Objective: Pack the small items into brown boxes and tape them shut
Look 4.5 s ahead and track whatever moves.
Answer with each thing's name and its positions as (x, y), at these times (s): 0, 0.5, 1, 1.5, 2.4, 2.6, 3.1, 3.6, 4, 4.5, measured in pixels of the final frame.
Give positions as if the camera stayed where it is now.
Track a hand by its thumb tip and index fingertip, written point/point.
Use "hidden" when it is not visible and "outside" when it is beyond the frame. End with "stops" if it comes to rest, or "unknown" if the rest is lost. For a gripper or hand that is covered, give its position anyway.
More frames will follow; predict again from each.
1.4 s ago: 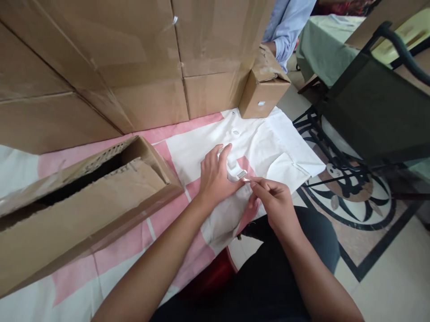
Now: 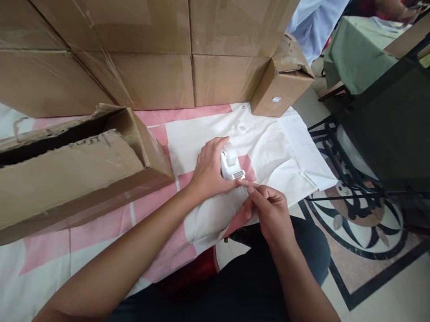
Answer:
strip of clear tape: (242, 182) (244, 184) (242, 183) (241, 185) (245, 192) (246, 194) (244, 193) (243, 182) (230, 190) hidden
left hand: (244, 180)/(231, 139) (242, 184)/(232, 137) (241, 178)/(234, 139) (237, 168)/(231, 142) (248, 188)/(234, 140) (251, 189)/(233, 140) (251, 191)/(232, 140) (232, 148)/(232, 143) (247, 191)/(237, 192) unknown
right hand: (247, 187)/(269, 209) (250, 190)/(268, 211) (249, 191)/(264, 213) (247, 193)/(262, 214) (242, 194)/(259, 214) (243, 195)/(258, 215) (239, 198)/(258, 213) (248, 197)/(268, 223) (222, 209)/(240, 244) (158, 181)/(163, 153)

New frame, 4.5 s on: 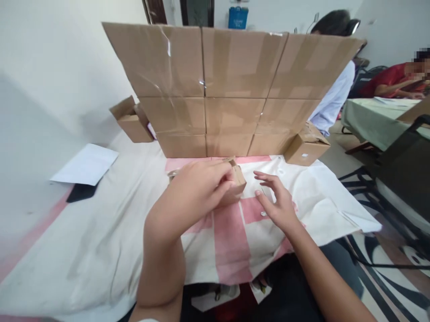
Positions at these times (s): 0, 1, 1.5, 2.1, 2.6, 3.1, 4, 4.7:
long brown cardboard box with torn flap: (225, 182) (182, 200) (191, 196) (194, 196) (195, 194) (196, 193) (204, 188) (204, 182)
strip of clear tape: (232, 176) (172, 177) (189, 171) (194, 172) (194, 172) (196, 176) stops
left hand: (231, 180)/(225, 193) (189, 176)/(184, 173) (197, 175)/(196, 167) (200, 178)/(199, 168) (207, 174)/(198, 166) (201, 160)/(202, 165) (194, 159)/(201, 163) (255, 205)/(261, 208)
right hand: (255, 189)/(259, 177) (214, 186)/(212, 172) (215, 186)/(212, 171) (215, 186)/(212, 173) (215, 185)/(212, 173) (215, 184)/(211, 172) (251, 212)/(245, 209) unknown

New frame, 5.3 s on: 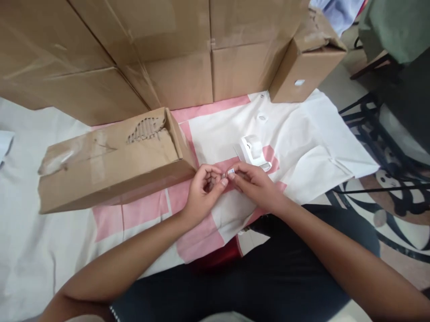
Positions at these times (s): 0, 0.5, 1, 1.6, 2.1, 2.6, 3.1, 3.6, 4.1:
small white label sticker: (230, 173) (222, 178) (225, 178) (218, 182) (226, 194) (229, 198) (227, 202) stops
left hand: (227, 179)/(220, 177) (221, 179)/(220, 180) (222, 185)/(219, 179) (217, 205)/(215, 188) (218, 203)/(221, 198) (227, 210)/(220, 206) (229, 213)/(215, 213) (229, 208)/(217, 213) (229, 210)/(220, 215)
right hand: (228, 175)/(230, 183) (223, 183)/(223, 188) (226, 182)/(224, 186) (227, 204)/(213, 191) (226, 198)/(221, 199) (226, 199)/(225, 206) (226, 206)/(234, 214) stops

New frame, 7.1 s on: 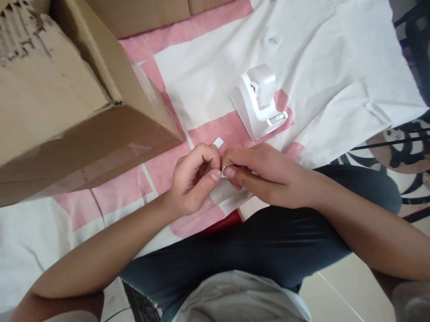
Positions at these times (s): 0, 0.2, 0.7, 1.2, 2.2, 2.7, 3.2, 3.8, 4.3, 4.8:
small white label sticker: (224, 172) (223, 171) (220, 166) (224, 161) (223, 163) (223, 162) (218, 164) (215, 161) (217, 163) (220, 165)
left hand: (224, 178)/(214, 174) (222, 175)/(213, 173) (215, 176)/(211, 170) (221, 166)/(217, 168) (221, 169)/(215, 167) (225, 170)/(220, 172) (220, 167)/(213, 173) (216, 161)/(210, 169) (218, 162)/(212, 172) (223, 167)/(215, 175)
right hand: (227, 172)/(236, 185) (226, 171)/(237, 185) (222, 167)/(233, 181) (225, 161)/(232, 170) (227, 162)/(232, 172) (228, 162)/(233, 172) (222, 165)/(223, 165) (221, 161)/(222, 165) (225, 160)/(225, 171) (226, 163)/(227, 174)

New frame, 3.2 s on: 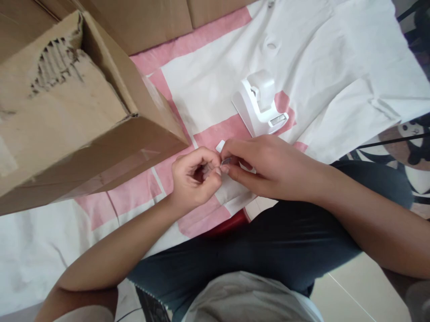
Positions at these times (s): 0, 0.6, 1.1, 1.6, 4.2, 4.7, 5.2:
long brown cardboard box with torn flap: (77, 115) (77, 115) (77, 115) (77, 115) hidden (132, 125) hidden
small white label sticker: (222, 165) (220, 162) (222, 163) (225, 165) (177, 115) (177, 116) (181, 120)
right hand: (226, 167)/(227, 167) (225, 162)/(226, 166) (229, 161)/(229, 172) (230, 164)/(231, 174) (172, 116)/(196, 131) (192, 132)/(178, 122) (196, 120)/(184, 85)

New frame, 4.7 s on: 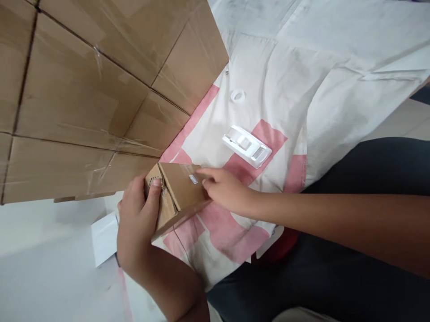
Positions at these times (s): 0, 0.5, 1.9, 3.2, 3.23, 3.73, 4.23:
long brown cardboard box with torn flap: (173, 195) hidden (160, 208) outside outside (181, 33) (181, 33)
small white label sticker: (193, 179) (195, 182) (177, 52) stops
right hand: (204, 186)/(196, 181) (200, 182)/(189, 163) (193, 111)/(197, 143) (342, 8)/outside (324, 17)/outside (233, 57)/(239, 46) (115, 204)/(119, 202)

